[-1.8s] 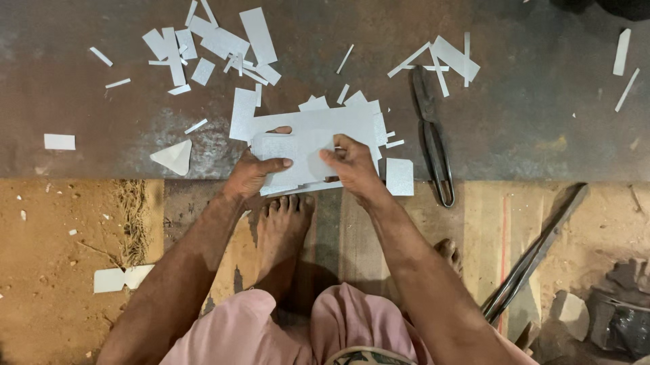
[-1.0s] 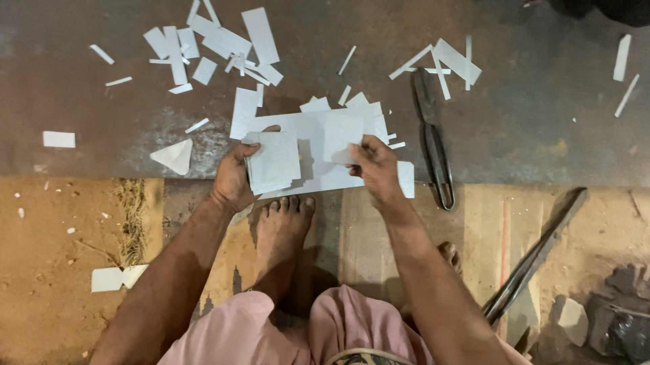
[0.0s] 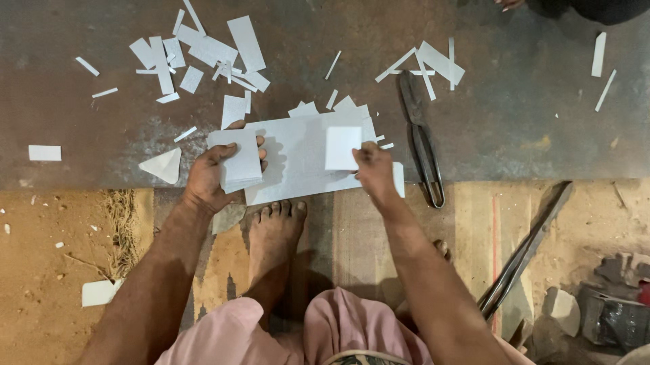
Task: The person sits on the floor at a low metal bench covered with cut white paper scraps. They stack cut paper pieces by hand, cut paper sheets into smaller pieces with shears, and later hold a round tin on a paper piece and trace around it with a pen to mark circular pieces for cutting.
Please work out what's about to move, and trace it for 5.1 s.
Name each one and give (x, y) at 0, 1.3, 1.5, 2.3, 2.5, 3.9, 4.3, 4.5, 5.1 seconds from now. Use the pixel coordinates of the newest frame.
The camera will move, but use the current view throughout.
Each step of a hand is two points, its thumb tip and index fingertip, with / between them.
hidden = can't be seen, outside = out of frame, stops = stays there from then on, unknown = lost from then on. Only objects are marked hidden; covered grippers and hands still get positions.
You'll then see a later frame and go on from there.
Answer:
stack of white square pieces: (237, 158) (260, 187) (263, 187) (263, 183) (256, 176) (220, 172) (228, 172) (243, 175) (213, 162)
white square piece: hidden hidden hidden hidden hidden (288, 148) (291, 138) (287, 139) (307, 142)
left hand: (234, 145)/(244, 124) (269, 174)/(285, 158) (272, 173)/(283, 160) (283, 159)/(278, 143) (265, 155)/(262, 137) (224, 144)/(226, 140) (232, 144)/(234, 149) (258, 146)/(256, 139) (203, 130)/(210, 134)
right hand: (352, 151)/(353, 155) (343, 153)/(342, 148) (340, 153)/(338, 149) (324, 148)/(323, 143) (336, 128)/(335, 127) (287, 171)/(309, 134) (303, 133)/(308, 116) (292, 132)/(294, 123) (303, 163)/(328, 136)

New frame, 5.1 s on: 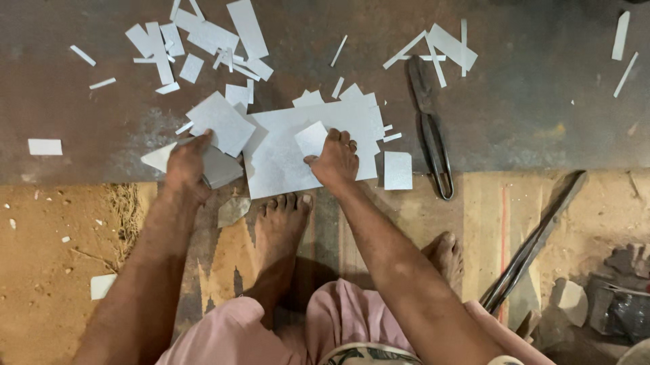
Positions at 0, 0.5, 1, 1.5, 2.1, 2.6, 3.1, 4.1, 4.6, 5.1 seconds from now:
stack of white square pieces: (218, 164) (220, 161) (228, 160) (258, 165) (211, 156) (249, 154) (273, 160) (215, 148) (260, 169) (212, 149)
white square piece: (312, 141) (284, 158) (308, 144) (285, 136) (351, 114) hidden hidden hidden hidden hidden
white square piece: hidden hidden hidden hidden hidden hidden hidden (306, 122) (319, 127) (339, 123)
left hand: (208, 133)/(214, 135) (208, 131)/(217, 131) (220, 129)/(225, 131) (268, 140)/(267, 143) (183, 129)/(217, 118) (227, 129)/(256, 116) (267, 158)/(280, 128) (206, 130)/(210, 110) (270, 153)/(286, 140) (209, 128)/(217, 108)
right hand: (307, 162)/(332, 135) (289, 177)/(308, 145) (304, 159)/(309, 135) (326, 128)/(331, 119) (374, 109)/(373, 99) (339, 143)/(340, 135) (342, 114)/(373, 74) (302, 143)/(324, 112) (314, 128)/(316, 115) (336, 120)/(342, 111)

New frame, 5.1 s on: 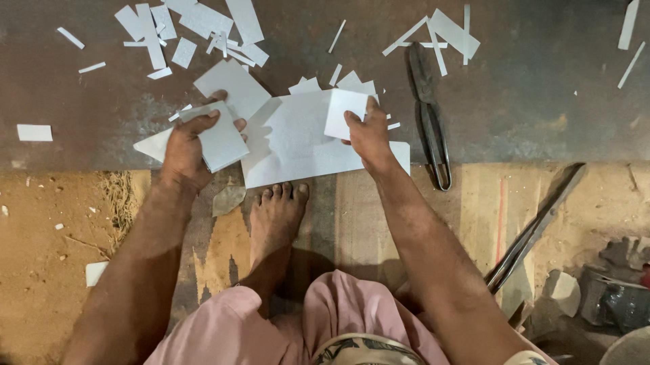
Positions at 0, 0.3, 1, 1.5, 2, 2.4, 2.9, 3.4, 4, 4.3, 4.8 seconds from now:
stack of white square pieces: (218, 137) (240, 152) (260, 153) (252, 158) (248, 160) (246, 155) (237, 153) (248, 154) (242, 149) (250, 154) (248, 152)
white square piece: (345, 114) (317, 110) hidden hidden hidden hidden hidden hidden hidden hidden hidden
left hand: (215, 116)/(224, 96) (242, 135)/(260, 118) (257, 137)/(270, 113) (268, 147)/(267, 129) (260, 146)/(261, 124) (242, 149)/(249, 122) (226, 141)/(242, 116) (253, 148)/(251, 118) (226, 131)/(246, 115) (247, 141)/(250, 113) (236, 136)/(248, 120)
right hand: (342, 110)/(349, 101) (320, 114)/(332, 102) (289, 142)/(294, 133) (304, 125)/(304, 125) (291, 130)/(300, 130) (308, 131)/(323, 121) (311, 128)/(328, 112) (301, 128)/(300, 128) (310, 130)/(313, 125) (297, 142)/(307, 134) (313, 132)/(328, 122)

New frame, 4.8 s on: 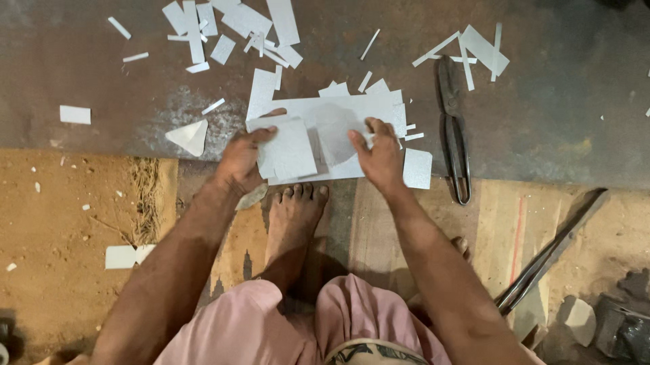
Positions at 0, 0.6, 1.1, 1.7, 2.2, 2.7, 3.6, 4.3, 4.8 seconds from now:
stack of white square pieces: (283, 148) (271, 145) (277, 143) (289, 152) (284, 147) (291, 148) (297, 156) (296, 148) (302, 155)
left hand: (274, 131)/(285, 118) (272, 141)/(268, 115) (257, 121)/(282, 112) (298, 145)/(295, 121) (288, 140)/(284, 113) (284, 134)/(281, 128) (307, 152)/(304, 127) (287, 130)/(297, 122) (311, 145)/(308, 130)
right hand: (347, 134)/(360, 126) (353, 128)/(353, 127) (351, 133)/(351, 125) (331, 146)/(332, 142) (337, 142)/(341, 133) (340, 142)/(352, 131) (328, 148)/(331, 141) (346, 136)/(347, 126) (343, 144)/(342, 139)

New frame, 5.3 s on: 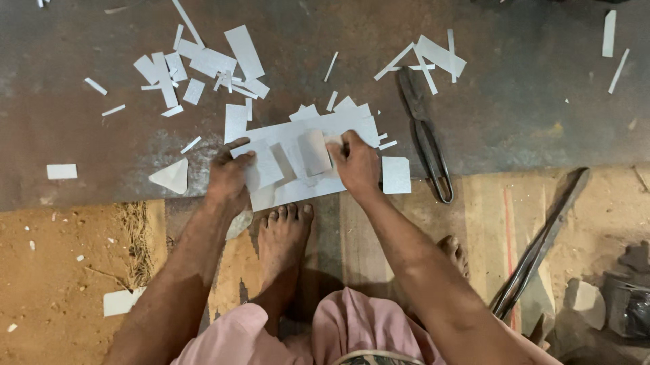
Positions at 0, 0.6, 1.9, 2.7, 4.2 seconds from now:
stack of white square pieces: (258, 165) (306, 148) (294, 148) (272, 180) (125, 169)
left hand: (254, 155)/(250, 140) (286, 157)/(289, 155) (288, 157)/(279, 146) (277, 154)/(296, 151) (192, 156)/(156, 145)
right hand: (331, 145)/(346, 145) (316, 166)/(339, 135) (299, 156)/(315, 135) (277, 213)/(284, 124) (384, 179)/(416, 152)

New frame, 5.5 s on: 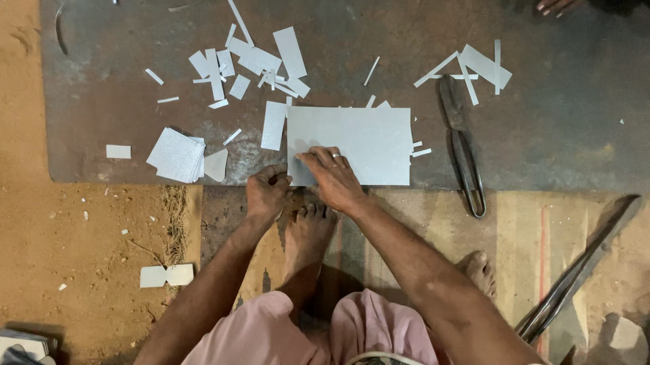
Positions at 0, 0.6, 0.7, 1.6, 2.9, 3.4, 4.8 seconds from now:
large white rectangular sheet: (349, 146) (349, 143) (347, 138) (318, 74) (339, 98) (348, 106) (372, 126)
black metal shears: (459, 142) (459, 142) (459, 142) (381, 193) (349, 183) (352, 183) (363, 169)
small white template piece: (301, 170) (298, 155) (299, 152) hidden hidden hidden hidden
left hand: (290, 177)/(288, 169) (297, 172)/(300, 167) (301, 165)/(302, 160) (284, 115)/(285, 116) (306, 138)/(296, 132) (314, 145)/(308, 141) (331, 163)/(334, 164)
right hand: (319, 187)/(301, 153) (317, 176)/(298, 146) (325, 175)/(304, 147) (390, 240)/(390, 222) (359, 227)/(361, 229) (359, 228)/(359, 228) (366, 213)/(368, 200)

